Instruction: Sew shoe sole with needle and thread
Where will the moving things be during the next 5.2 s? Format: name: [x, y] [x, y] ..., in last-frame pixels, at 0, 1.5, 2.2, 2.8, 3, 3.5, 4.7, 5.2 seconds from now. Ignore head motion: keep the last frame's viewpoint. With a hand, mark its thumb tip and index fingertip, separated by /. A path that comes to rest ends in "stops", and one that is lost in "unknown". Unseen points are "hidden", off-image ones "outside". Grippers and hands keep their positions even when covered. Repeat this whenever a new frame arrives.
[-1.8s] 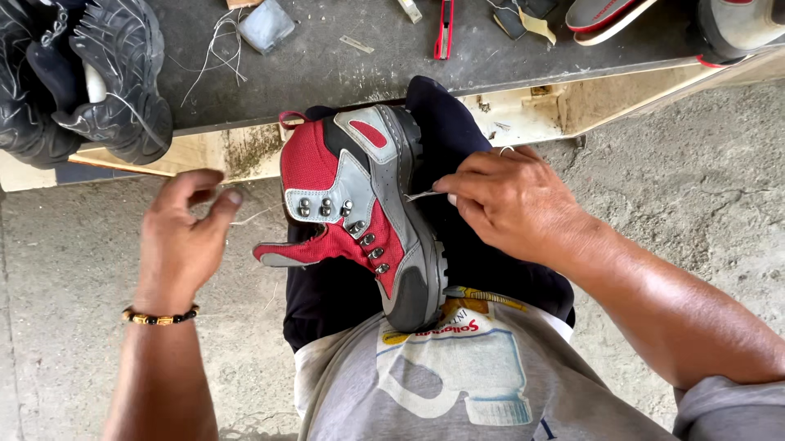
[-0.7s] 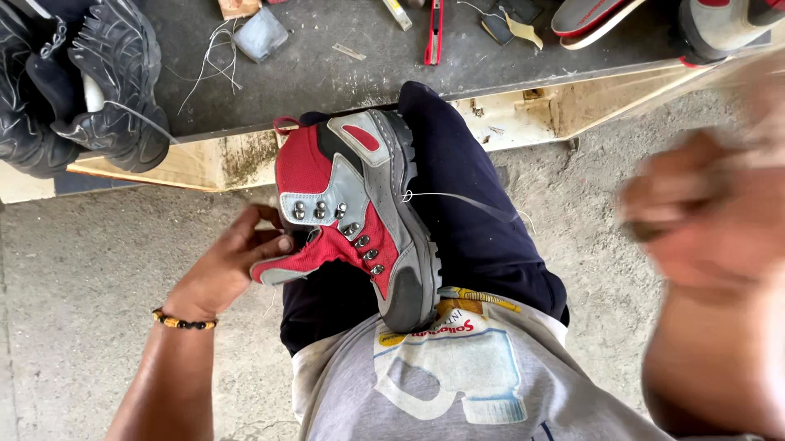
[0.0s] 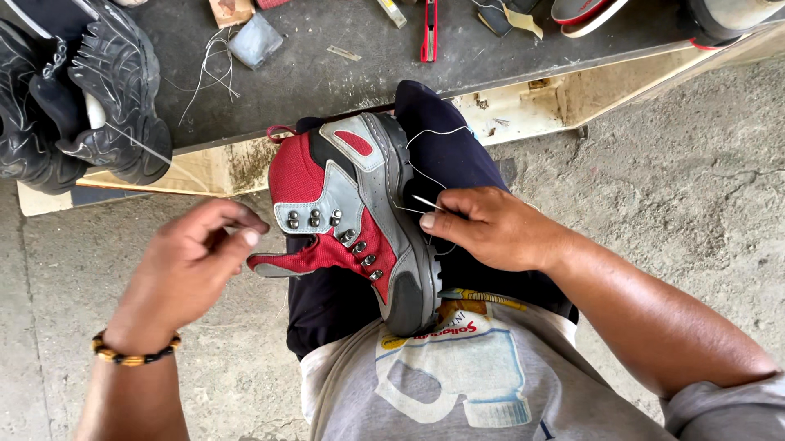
sewing awl needle: [432, 205] [431, 223] [420, 220] [409, 216] [402, 214] [412, 212] [417, 211] [421, 202]
white thread: [411, 208] [402, 181] [402, 181] [402, 181] [402, 181] [402, 181] [405, 189] [412, 176]
left hand: [253, 235]/[261, 229] [369, 245]/[379, 222] [357, 232]/[370, 220] [366, 245]/[375, 225] [363, 246]/[370, 222] [360, 237]/[369, 198] [352, 230]/[365, 204] [346, 221]/[339, 212]
right hand: [423, 220]/[467, 234] [453, 241]/[432, 228] [446, 228]/[409, 209] [442, 223]/[411, 218] [435, 220]/[405, 220] [427, 215]/[415, 211] [413, 221]/[430, 213] [426, 233]/[432, 230]

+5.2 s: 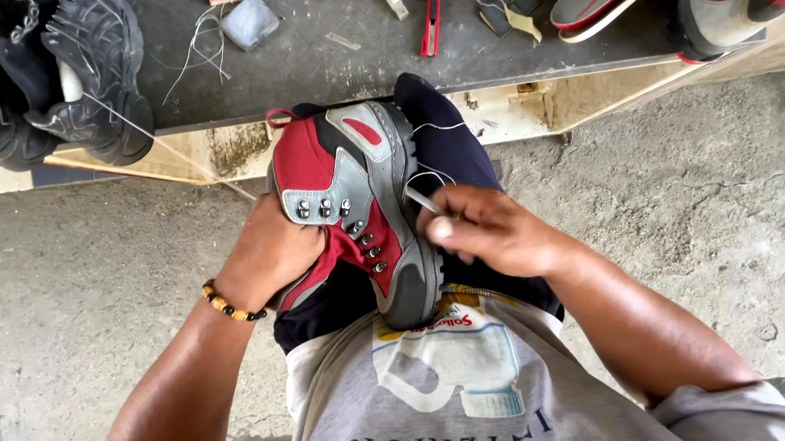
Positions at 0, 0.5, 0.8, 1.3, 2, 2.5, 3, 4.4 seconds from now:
sewing awl needle: [426, 202] [418, 204] [425, 205] [432, 210] [490, 178] [426, 213] [482, 230] [423, 221]
white thread: [423, 175] [414, 196] [414, 207] [418, 211] [444, 209] [410, 211] [441, 206] [411, 203]
left hand: [344, 218]/[336, 208] [189, 189]/[163, 219] [230, 211]/[228, 194] [280, 229]/[284, 235] [242, 228]/[257, 219] [275, 210]/[253, 220] [215, 192]/[206, 183] [359, 233]/[377, 218]
right hand: [431, 233]/[435, 230] [443, 211]/[427, 201] [445, 205]/[428, 195] [452, 210]/[438, 205] [502, 209]/[496, 194] [418, 223]/[455, 238] [492, 252]/[470, 218] [448, 231]/[414, 208]

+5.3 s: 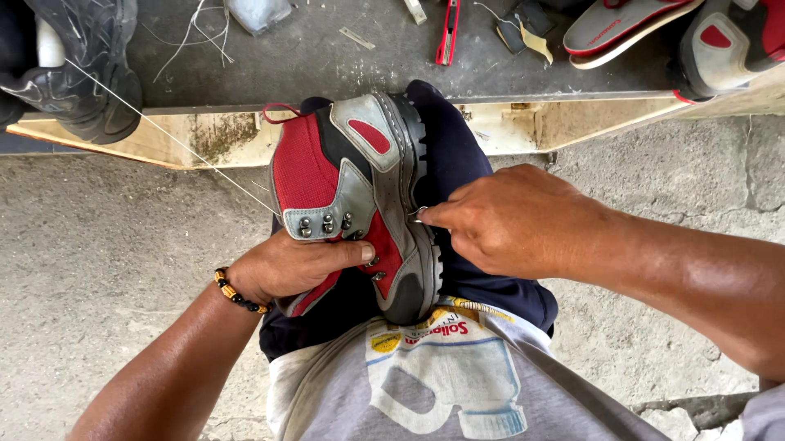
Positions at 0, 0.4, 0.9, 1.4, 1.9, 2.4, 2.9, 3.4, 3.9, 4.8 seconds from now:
sewing awl needle: [420, 219] [413, 217] [433, 218] [430, 215] [434, 210] [427, 216] [416, 222] [443, 217] [492, 191] [450, 215]
white thread: [420, 209] [420, 209] [276, 221] [310, 226] [198, 220] [166, 105] [226, 177] [238, 179] [447, 208] [431, 215]
left hand: [374, 247]/[379, 243] [365, 249]/[377, 240] [281, 202]/[274, 163] [286, 233]/[296, 215] [304, 245]/[299, 223] [270, 166]/[291, 163] [351, 217]/[359, 197] [351, 229]/[357, 215] [343, 220]/[344, 204] [198, 194]/[210, 173]
right hand: [457, 229]/[422, 215] [438, 231]/[424, 230] [444, 225]/[441, 219] [443, 218]/[433, 208] [445, 218]/[437, 208] [444, 222]/[446, 212] [427, 227]/[435, 219] [430, 229]/[474, 223] [502, 209]/[480, 238] [475, 218]/[457, 210]

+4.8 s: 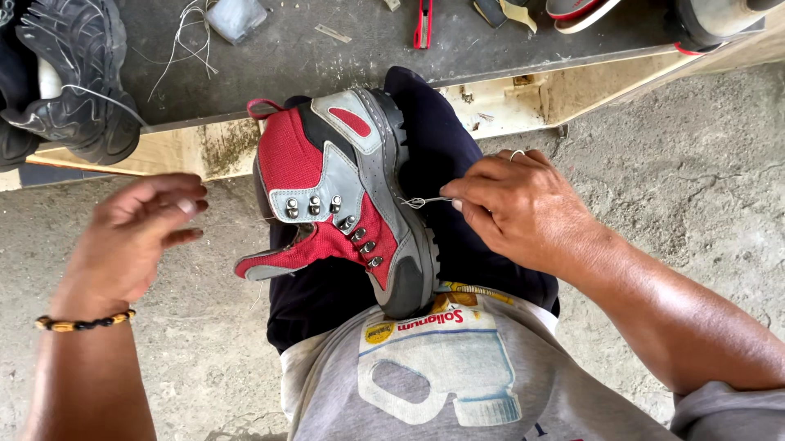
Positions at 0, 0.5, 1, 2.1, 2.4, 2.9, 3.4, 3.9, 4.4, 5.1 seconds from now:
sewing awl needle: [434, 200] [433, 204] [753, 225] [416, 203] [496, 214] [618, 231] [426, 215] [424, 218] [414, 216] [416, 225]
white thread: [416, 202] [412, 205] [439, 182] [428, 185] [435, 185] [475, 192] [428, 191] stops
left hand: [192, 203]/[201, 182] [266, 233]/[278, 244] [139, 242]/[152, 258] [225, 200]/[192, 230] [191, 194]/[180, 182] [360, 271]/[374, 182] [355, 234]/[370, 185] [353, 235]/[370, 188] [361, 239]/[378, 213] [354, 248]/[356, 227]
right hand: [459, 200]/[441, 194] [454, 208]/[439, 201] outside [416, 215]/[450, 225] [494, 242]/[472, 196] [609, 236]/[610, 236] [448, 234]/[418, 203] [451, 229]/[415, 207] [447, 224]/[414, 208] [426, 227]/[424, 222]

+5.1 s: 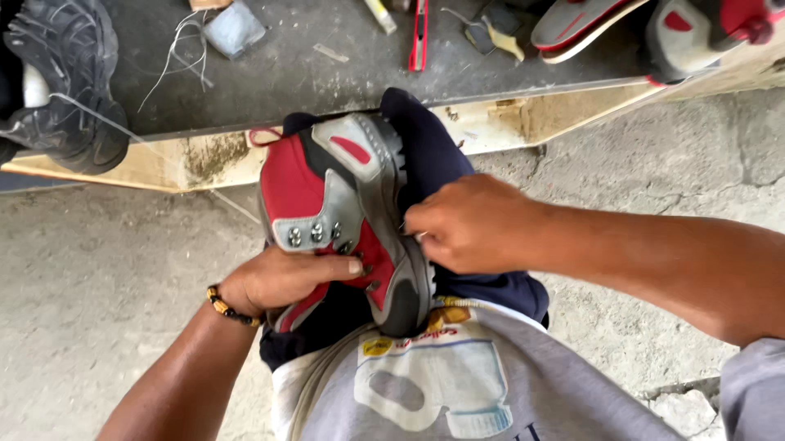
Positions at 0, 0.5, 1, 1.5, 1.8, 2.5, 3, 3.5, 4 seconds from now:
sewing awl needle: [416, 235] [423, 214] [416, 219] [418, 222] [422, 220] [502, 170] [426, 217] [467, 215] [439, 222]
white thread: [233, 203] [183, 220] [251, 176] [222, 187] [231, 194] [445, 208] [420, 217] [439, 229] [426, 220]
left hand: [355, 258]/[356, 237] [247, 225]/[256, 242] [237, 189]/[250, 192] [344, 228]/[356, 216] [343, 232]/[349, 218] [265, 208]/[256, 212] [193, 205]/[185, 188] [260, 236]/[274, 246] [240, 232]/[243, 215]
right hand: [426, 237]/[422, 233] [433, 224]/[431, 212] [432, 223]/[439, 218] [420, 227]/[431, 223] [417, 227]/[451, 225] [516, 185]/[496, 217] [449, 215]/[431, 208] [472, 238]/[457, 235] [462, 226]/[440, 215]

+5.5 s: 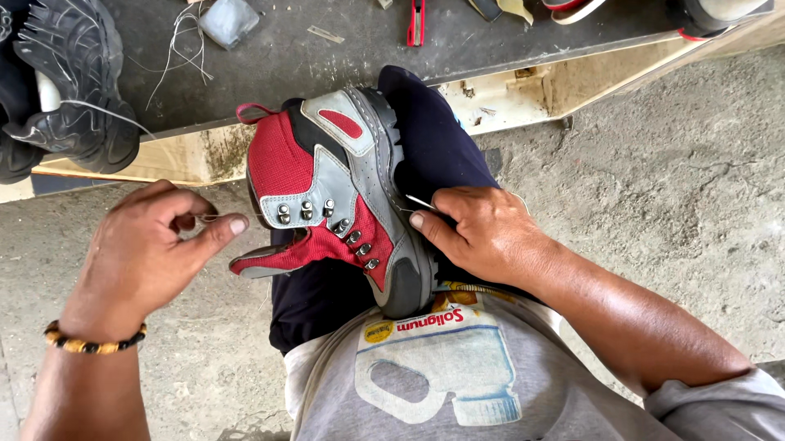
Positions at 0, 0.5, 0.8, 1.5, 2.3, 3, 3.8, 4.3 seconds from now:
sewing awl needle: [423, 205] [473, 179] [439, 218] [419, 223] [400, 225] [421, 208] [406, 216] [429, 210]
white thread: [402, 208] [434, 195] [445, 192] [445, 192] [445, 192] [246, 224] [216, 195] [422, 198]
left hand: [239, 225]/[214, 228] [216, 196]/[191, 187] [336, 249]/[344, 205] [359, 249]/[374, 205] [362, 250]/[377, 222] [213, 225]/[230, 223] [336, 216]/[356, 208] [332, 226]/[339, 216]
right hand: [417, 218]/[456, 228] [470, 211]/[465, 203] [467, 236]/[439, 207] [457, 229]/[421, 211] [422, 233]/[416, 231] [438, 214]/[429, 202] [418, 220]/[432, 218] [416, 224]/[464, 214]

